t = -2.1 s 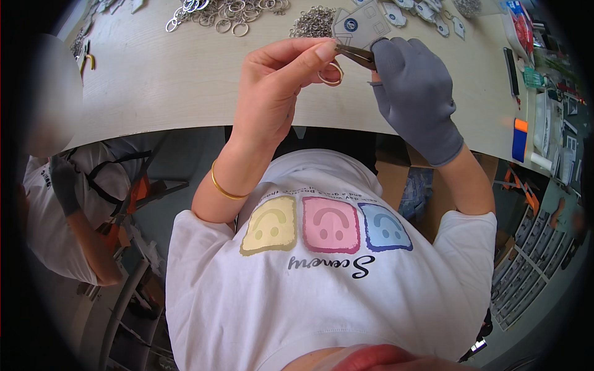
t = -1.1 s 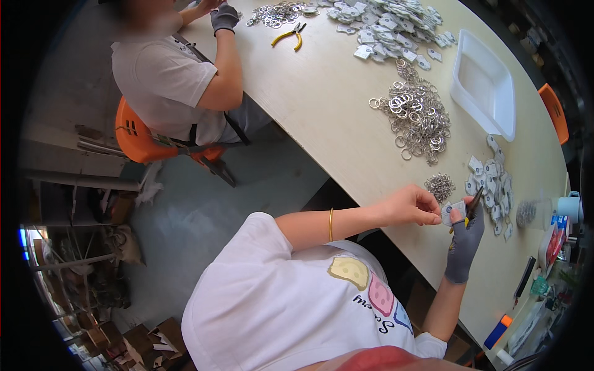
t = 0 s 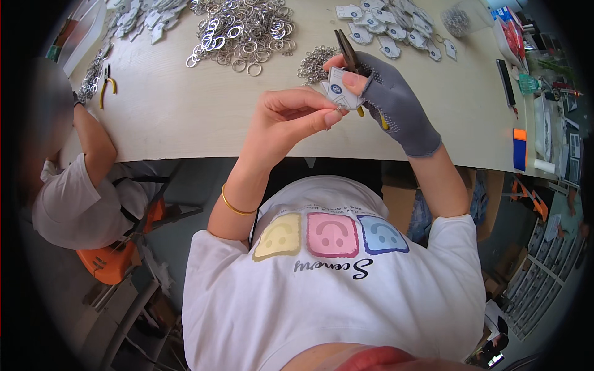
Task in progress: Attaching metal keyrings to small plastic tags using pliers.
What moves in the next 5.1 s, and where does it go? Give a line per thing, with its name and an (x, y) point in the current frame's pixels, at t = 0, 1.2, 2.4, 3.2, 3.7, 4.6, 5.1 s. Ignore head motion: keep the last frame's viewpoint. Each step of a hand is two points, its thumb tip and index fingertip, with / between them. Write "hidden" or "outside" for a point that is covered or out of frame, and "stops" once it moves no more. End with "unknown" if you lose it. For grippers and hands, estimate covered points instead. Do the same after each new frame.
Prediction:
yellow-handled pliers: (354, 63) (363, 114) (372, 121) (404, 96) (443, 82) (375, 76) (345, 70)
grey plastic tag with keyring: (342, 90) (323, 83) (351, 123) (347, 97) outside hidden hidden
left hand: (337, 122)/(340, 115) (325, 117)/(323, 106) (325, 126)/(329, 116) (327, 86)/(332, 80) outside (300, 86)/(304, 69) (303, 81)/(299, 67)
right hand: (347, 76)/(334, 67) (361, 127)/(354, 90) (381, 133)/(369, 99) (395, 105)/(394, 93) (439, 89)/(423, 59) (368, 86)/(373, 80) (349, 81)/(350, 69)

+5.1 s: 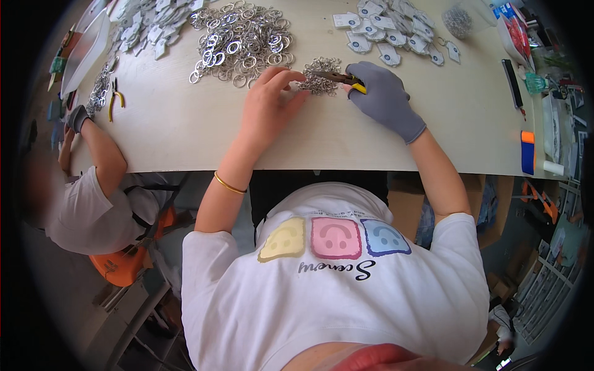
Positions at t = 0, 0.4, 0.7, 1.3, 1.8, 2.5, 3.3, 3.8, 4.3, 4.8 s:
yellow-handled pliers: (344, 79) (366, 74) (363, 68) (373, 94) (376, 84) (384, 69) (378, 79) (386, 95) (382, 93) (379, 110)
metal keyring with chain: hidden (260, 62) (273, 48) (313, 72) (313, 78) (303, 81) (289, 86) (281, 97) (285, 114) (286, 115)
left hand: (301, 93)/(297, 79) (268, 61)/(269, 48) (269, 43)/(272, 43) (294, 66)/(305, 65) (299, 76)/(304, 74) (295, 87)/(291, 76) (311, 96)/(284, 83) (311, 104)/(272, 92) (307, 109)/(268, 104) (310, 111)/(272, 106)
right hand: (349, 90)/(349, 78) (353, 81)/(358, 78) (348, 87)/(349, 85) (337, 102)/(349, 88) (337, 100)/(351, 89) (339, 92)/(353, 78) (329, 107)/(346, 86) (321, 111)/(343, 90) (324, 112)/(344, 91) (328, 104)/(353, 92)

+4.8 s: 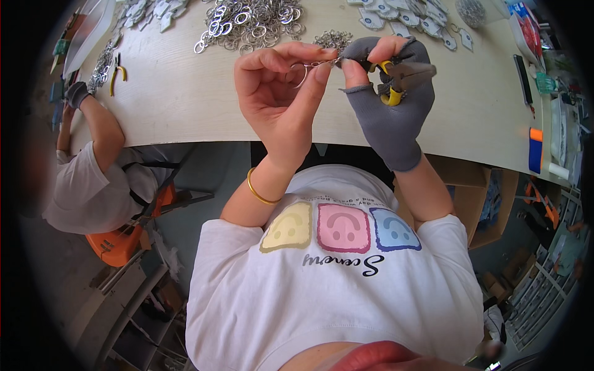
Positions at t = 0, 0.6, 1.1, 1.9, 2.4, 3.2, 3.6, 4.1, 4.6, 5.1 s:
yellow-handled pliers: (397, 76) (375, 129) (419, 33) (397, 55) (402, 40) (417, 54) (371, 60) (389, 86) (381, 95) (382, 99)
metal keyring with chain: (299, 74) (356, 92) (361, 90) (335, 73) (324, 81) (339, 84) (343, 80) (332, 78) (336, 90) (332, 93)
grey plastic tag: hidden hidden (402, 34) (374, 62) (366, 40) (373, 54) (350, 63) (347, 87) (352, 105) (352, 115)
left hand: (325, 71)/(284, 63) (353, 87)/(353, 87) (357, 86)/(355, 92) (329, 69)/(335, 71) (319, 55)/(331, 57) (333, 69)/(342, 75) (340, 75)/(343, 74) (321, 67)/(333, 74) (327, 82)/(333, 87) (323, 90)/(331, 91)
right hand: (344, 66)/(371, 55) (364, 106)/(379, 94) (408, 35)/(418, 36) (369, 68)/(368, 59) (373, 43)/(366, 40) (382, 58)/(377, 51) (364, 60)/(336, 67) (383, 95)/(396, 78) (377, 109)/(396, 90) (372, 113)/(399, 101)

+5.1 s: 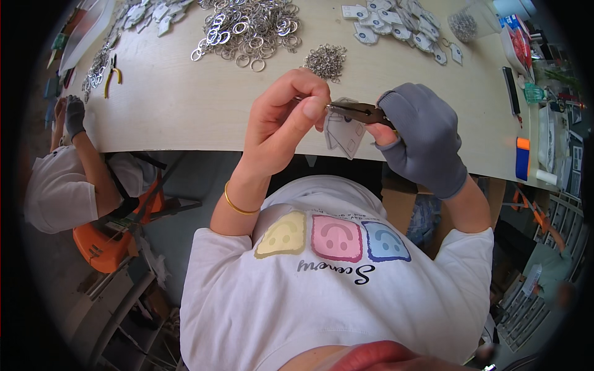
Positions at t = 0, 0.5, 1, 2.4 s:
yellow-handled pliers: (373, 114) (374, 116) (374, 110) outside
grey plastic tag: (344, 129) (347, 115) (346, 122) hidden
left hand: (318, 105)/(325, 106) (323, 109)/(323, 103) (319, 104)/(323, 98) (307, 91)/(306, 85)
right hand: (363, 128)/(388, 115) (363, 128)/(389, 113) (365, 121)/(391, 104) (320, 7)/(326, 10)

